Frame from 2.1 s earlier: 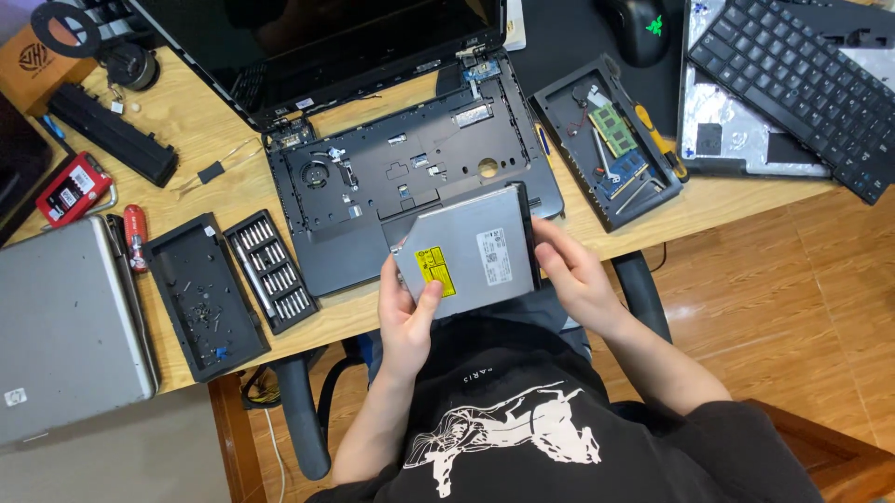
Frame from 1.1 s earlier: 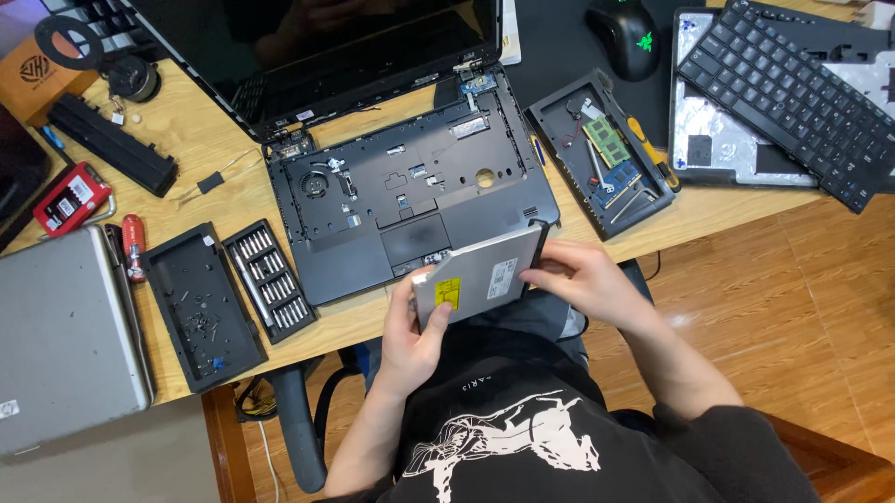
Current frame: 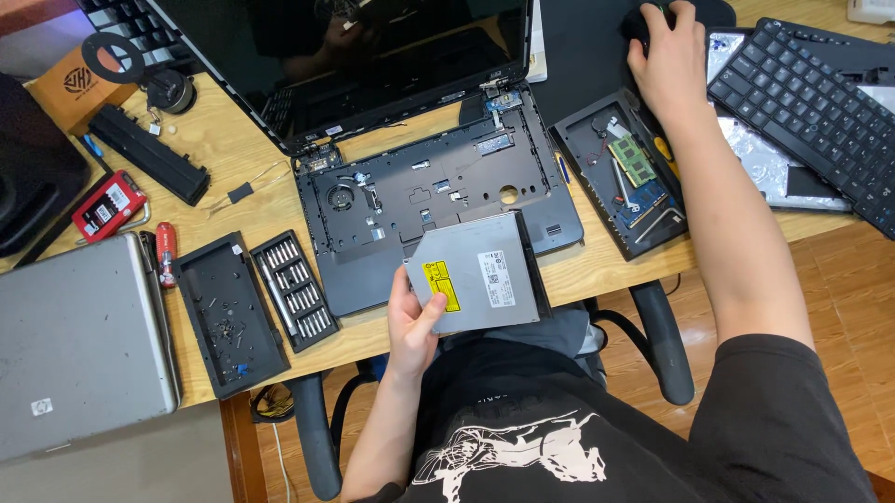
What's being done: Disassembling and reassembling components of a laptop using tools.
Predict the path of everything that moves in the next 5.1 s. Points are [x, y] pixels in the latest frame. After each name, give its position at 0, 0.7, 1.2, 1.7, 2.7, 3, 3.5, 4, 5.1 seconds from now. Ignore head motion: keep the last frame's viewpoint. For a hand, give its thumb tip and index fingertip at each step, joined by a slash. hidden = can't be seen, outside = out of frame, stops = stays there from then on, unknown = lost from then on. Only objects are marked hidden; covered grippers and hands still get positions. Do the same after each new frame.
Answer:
silver optical drive with yellow label: [473, 274] [474, 275] [483, 251] [477, 255] [479, 249] [461, 261] [476, 293] [475, 305] [489, 318]
black mouse with green logo: [646, 28] [645, 32] [602, 123] [602, 123] [602, 123] [602, 123] hidden hidden hidden
left hand: [441, 297]/[429, 261] [443, 297]/[430, 259] [447, 287]/[423, 247] [441, 287]/[419, 244] [448, 284]/[425, 243] [417, 284]/[386, 236] [440, 322]/[430, 289] [437, 323]/[435, 314] [464, 347]/[457, 328]
right hand: [638, 49]/[647, 14] [638, 52]/[657, 9] [549, 243]/[545, 210] [549, 249]/[544, 208] [546, 249]/[536, 199] [525, 275]/[517, 242] [514, 276]/[525, 259] [518, 290]/[520, 279] [538, 285]/[535, 262]

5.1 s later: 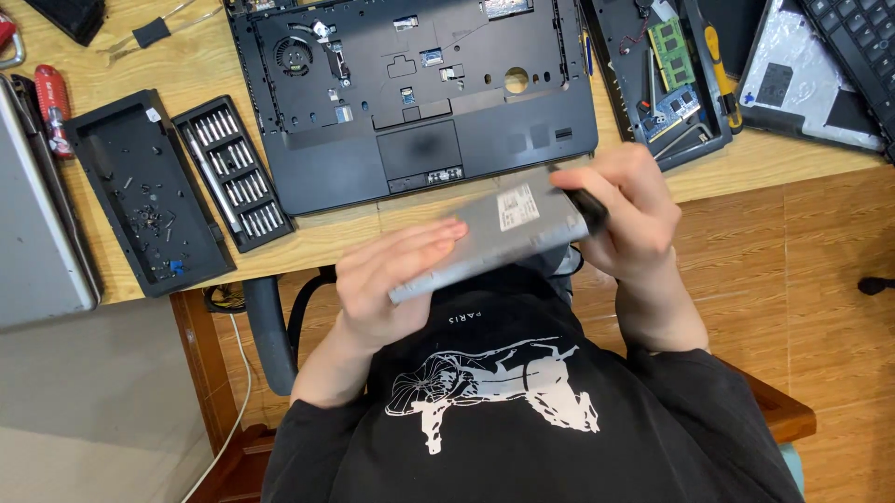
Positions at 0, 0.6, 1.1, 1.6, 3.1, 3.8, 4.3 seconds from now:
silver optical drive with yellow label: [492, 232] [502, 229] [510, 236] [497, 244] [624, 185] [625, 136] [727, 114]
left hand: [457, 264]/[453, 243] [465, 257]/[462, 238] [458, 284]/[460, 259] [444, 257]/[440, 244] [562, 245]/[588, 205] [520, 222]/[505, 163] [601, 157]/[604, 146]
right hand: [557, 194]/[564, 163] [594, 223]/[628, 190] [606, 255]/[614, 238] [558, 264]/[563, 251] [586, 298]/[613, 100] [697, 180]/[694, 117] unknown

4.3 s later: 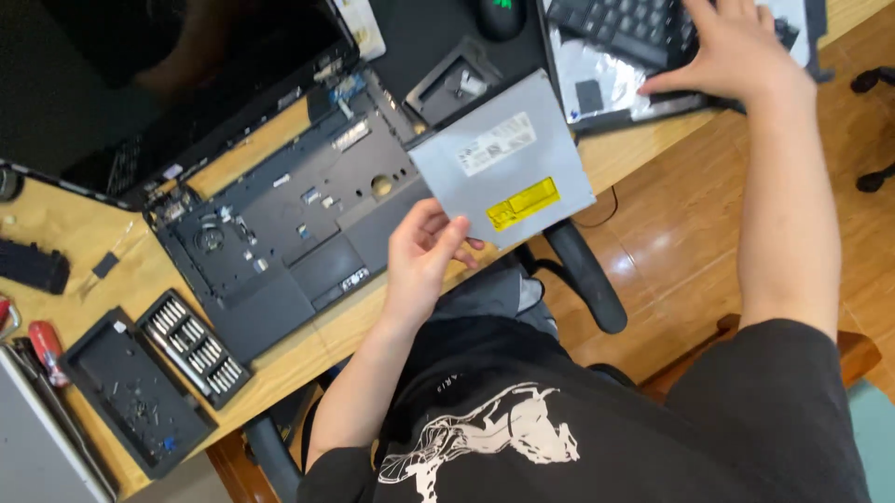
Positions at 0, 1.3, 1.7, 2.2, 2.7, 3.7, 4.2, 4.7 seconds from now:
silver optical drive with yellow label: [503, 161] hidden hidden hidden hidden [534, 74] hidden hidden
black laptop keyboard: hidden [497, 102] [254, 254] [263, 220] [263, 223] [302, 196] [309, 196] [315, 195]
left hand: [458, 217]/[463, 206] [419, 102]/[423, 62] [213, 281]/[210, 246] [214, 251]/[210, 259] [232, 269]/[205, 266] [290, 243]/[258, 217] [286, 240]/[249, 219] [288, 237]/[256, 214]

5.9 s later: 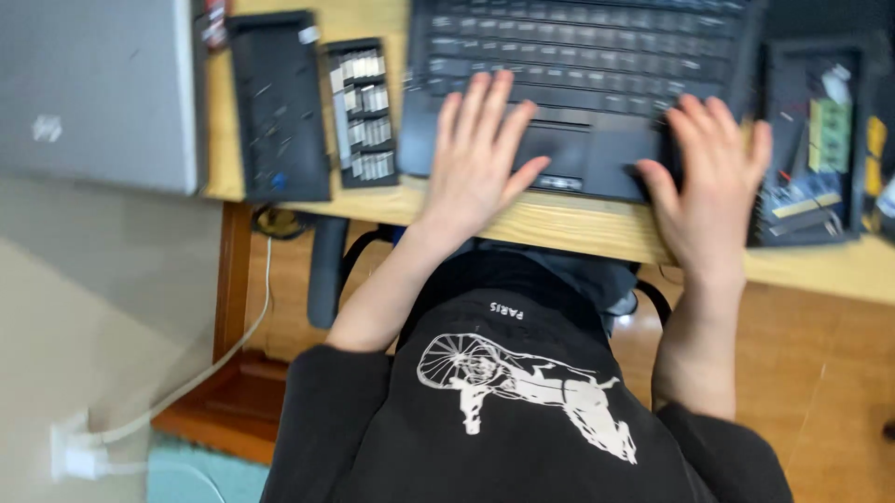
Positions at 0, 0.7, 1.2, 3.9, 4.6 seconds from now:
black tray of screws: [280, 108] [280, 108] [280, 108] [294, 144] [296, 152]
silver precision screwdriver: [340, 119] hidden hidden [566, 226] [544, 239]
left hand: [535, 155]/[513, 95] [339, 96]/[321, 85] [333, 82]/[314, 70] [243, 160]/[231, 153] [247, 178]/[220, 163]
right hand: [639, 169]/[673, 126] [657, 165]/[661, 140] [654, 160]/[660, 136] [613, 214]/[607, 213] [588, 208]/[582, 217]

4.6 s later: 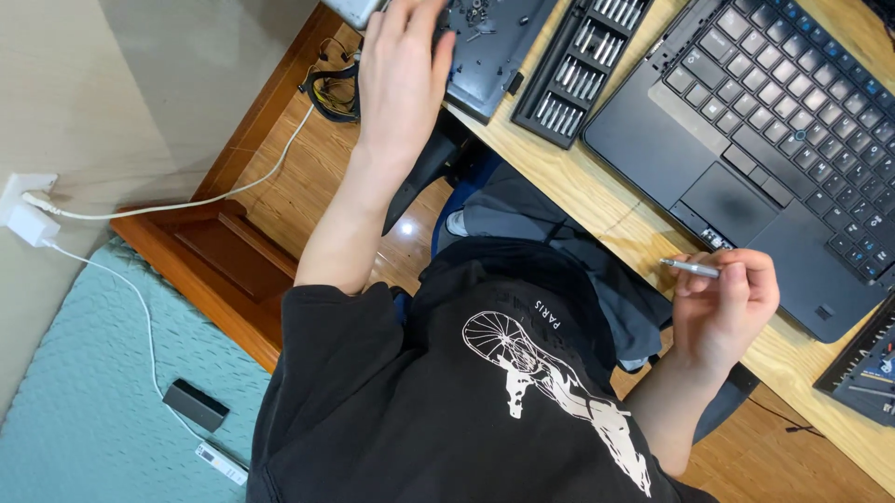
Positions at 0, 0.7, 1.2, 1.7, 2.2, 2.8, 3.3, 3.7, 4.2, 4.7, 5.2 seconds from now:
black tray of screws: [487, 42] [582, 31] [794, 202] [819, 217] stops
silver precision screwdriver: [695, 268] [680, 279] [795, 330] [813, 349] [808, 353] [800, 340] [818, 315] [808, 310] [811, 299] [785, 301] [766, 295]
tiny black screw: hidden hidden hidden hidden hidden hidden [816, 229] [811, 238] [822, 234] [775, 254] [790, 255]
left hand: [446, 35]/[435, 2] [501, 49]/[503, 31] [765, 139]/[789, 127] [767, 153]/[774, 146] [750, 170]/[769, 155] [782, 178]/[789, 166] [822, 230]/[811, 230] [814, 236]/[809, 230] [810, 240]/[824, 225] [765, 249]/[775, 241] [781, 251]/[796, 244]
right hand: [736, 265]/[720, 269] [715, 277]/[706, 275] [832, 345]/[824, 337] [864, 367]/[836, 355] [856, 361]/[826, 346] [847, 353]/[819, 341] [832, 333]/[847, 339] [817, 321]/[843, 324] [814, 315]/[844, 319] [781, 316]/[817, 321] [769, 311]/[786, 303]

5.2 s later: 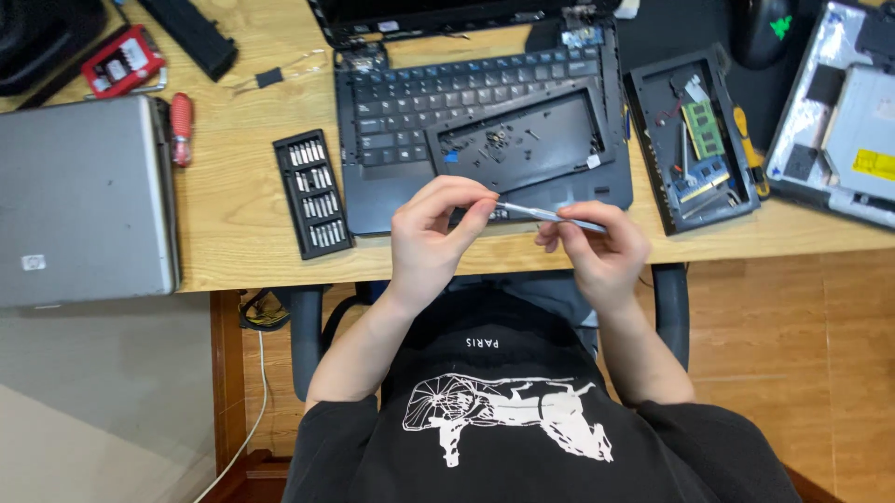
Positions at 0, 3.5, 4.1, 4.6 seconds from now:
silver precision screwdriver: [551, 217] hidden outside outside
left hand: [490, 207]/[490, 196] [559, 78]/[559, 52] [563, 78]/[559, 49] [567, 82]/[561, 49]
right hand: [565, 223]/[566, 210] [587, 4]/outside outside outside

